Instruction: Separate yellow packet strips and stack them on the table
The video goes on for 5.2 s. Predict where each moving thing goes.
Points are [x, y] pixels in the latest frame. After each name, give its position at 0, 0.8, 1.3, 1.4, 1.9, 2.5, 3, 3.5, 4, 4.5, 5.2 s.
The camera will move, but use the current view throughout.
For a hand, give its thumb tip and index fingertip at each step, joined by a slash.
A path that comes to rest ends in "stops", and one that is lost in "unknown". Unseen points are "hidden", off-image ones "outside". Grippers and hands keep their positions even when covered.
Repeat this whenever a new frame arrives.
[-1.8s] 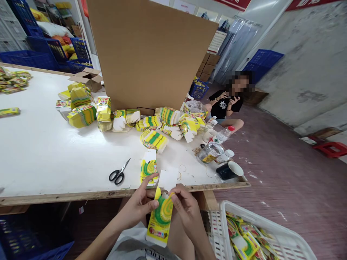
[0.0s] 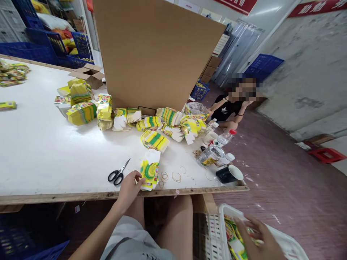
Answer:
yellow and green packet box: [149, 172] [158, 184] [156, 193] [156, 194] [158, 194] [161, 212] [160, 204] [161, 208] hidden hidden hidden
yellow and green packet box: hidden [147, 171] [147, 171] [147, 171] [147, 171] [147, 171] [147, 171] [147, 171] [148, 171] [164, 189] [162, 197]
left hand: [143, 178]/[142, 177] [154, 192]/[150, 192] [152, 187]/[160, 181] [153, 190]/[162, 184] [156, 187]/[154, 178] [159, 204]/[158, 178] [159, 198]/[162, 181] [162, 201]/[163, 183] [145, 177]/[139, 166] [158, 194]/[161, 188] [160, 191]/[155, 175]
right hand: [235, 215]/[240, 215] [164, 183]/[165, 183] [164, 190]/[164, 187] [162, 192]/[162, 188] [160, 193]/[161, 192] [170, 188]/[169, 189] [165, 192]/[164, 181] [166, 190]/[165, 183] [232, 214]/[237, 211] [170, 191]/[172, 189] [164, 196]/[167, 193]

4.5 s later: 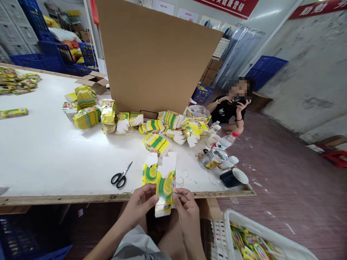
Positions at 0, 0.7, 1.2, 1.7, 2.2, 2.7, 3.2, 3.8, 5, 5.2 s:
yellow and green packet box: [165, 189] [163, 197] [166, 216] [165, 209] [164, 210] hidden hidden hidden hidden hidden
yellow and green packet box: [150, 173] [150, 173] [150, 173] [150, 173] [150, 173] [149, 172] [151, 171] [160, 196] [162, 206] [162, 209]
left hand: [159, 196]/[163, 190] [162, 193]/[157, 177] [165, 210]/[165, 185] [164, 204]/[166, 184] [166, 206]/[168, 186] [145, 179]/[142, 169] [145, 181]/[143, 185] [157, 192]/[164, 188] [162, 199]/[164, 182] [162, 201]/[165, 182]
right hand: [172, 193]/[174, 191] [165, 198]/[168, 195] [175, 195]/[174, 198] [170, 198]/[170, 186] [170, 195]/[169, 186] [228, 210]/[233, 208] [172, 192]/[172, 189] [165, 197]/[164, 193] [172, 194]/[169, 185] [169, 196]/[169, 184]

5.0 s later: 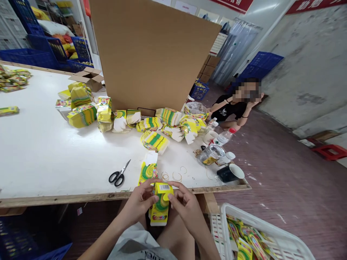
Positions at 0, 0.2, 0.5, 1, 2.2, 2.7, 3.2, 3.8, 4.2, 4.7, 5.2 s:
yellow and green packet box: [147, 171] [147, 171] [147, 171] [147, 171] [161, 184] [158, 189] [162, 199] [164, 204] [162, 206] [168, 210] hidden
left hand: [160, 197]/[163, 180] [160, 198]/[163, 180] [161, 199]/[163, 179] [163, 199]/[163, 182] [156, 188]/[156, 184] [158, 184]/[162, 183] [161, 196]/[160, 180] [163, 200]/[164, 180] [163, 201]/[165, 180] [168, 200]/[168, 183] [143, 177]/[142, 170]
right hand: [170, 191]/[168, 183] [167, 194]/[167, 182] [165, 194]/[167, 183] [173, 189]/[170, 184] [170, 188]/[171, 188] [162, 194]/[162, 192] [170, 191]/[170, 180] [174, 186]/[171, 180] [166, 195]/[165, 183] [176, 191]/[175, 188] [197, 199]/[199, 197]

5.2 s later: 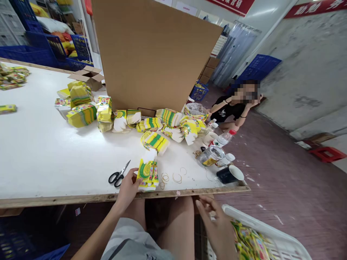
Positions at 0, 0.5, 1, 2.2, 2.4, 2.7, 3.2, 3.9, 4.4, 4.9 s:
yellow and green packet box: [145, 170] [158, 198] [159, 196] [161, 209] [160, 207] [167, 213] hidden hidden hidden hidden
yellow and green packet box: hidden [147, 171] [147, 171] [147, 171] [147, 171] [147, 171] [148, 170] [159, 196] [165, 199] [164, 220]
left hand: [143, 178]/[142, 171] [154, 192]/[163, 186] [158, 189]/[155, 178] [162, 201]/[165, 182] [161, 199]/[163, 181] [168, 204]/[169, 187] [145, 179]/[143, 172] [158, 189]/[162, 184] [161, 197]/[159, 177] [163, 211]/[162, 181]
right hand: [197, 201]/[199, 198] [168, 196]/[168, 193] [162, 197]/[164, 198] [166, 196]/[166, 185] [166, 195]/[167, 184] [173, 194]/[173, 192] [198, 198]/[199, 198] [164, 200]/[164, 195] [170, 196]/[173, 182] [175, 195]/[173, 198]

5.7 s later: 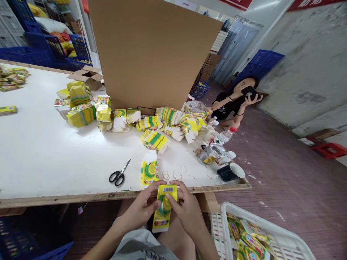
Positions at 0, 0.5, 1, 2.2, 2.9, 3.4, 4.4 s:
yellow and green packet box: [149, 170] [149, 170] [149, 171] [161, 197] [164, 216] [165, 208] [164, 208]
left hand: [164, 202]/[167, 182] [168, 203]/[169, 183] [149, 178]/[143, 166] [162, 188]/[164, 186] [162, 206]/[162, 182] [163, 201]/[165, 183] [164, 201]/[166, 181]
right hand: [166, 194]/[167, 184] [173, 189]/[171, 185] [247, 212]/[249, 211] [164, 198]/[164, 199] [174, 196]/[172, 198] [172, 195]/[170, 184] [166, 198]/[169, 185]

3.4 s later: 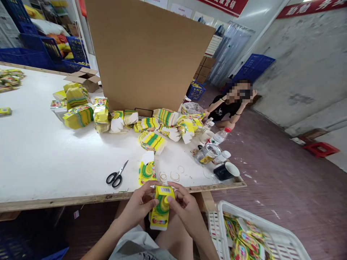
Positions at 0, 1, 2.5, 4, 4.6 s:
yellow and green packet box: [146, 171] [146, 171] [162, 189] [162, 208] [162, 205]
left hand: [161, 200]/[163, 183] [161, 200]/[163, 181] [158, 194]/[160, 192] [161, 201]/[163, 185] [162, 199]/[164, 181]
right hand: [169, 193]/[168, 183] [164, 197]/[167, 184] [169, 190]/[172, 188] [177, 191]/[169, 190] [167, 193]/[169, 182]

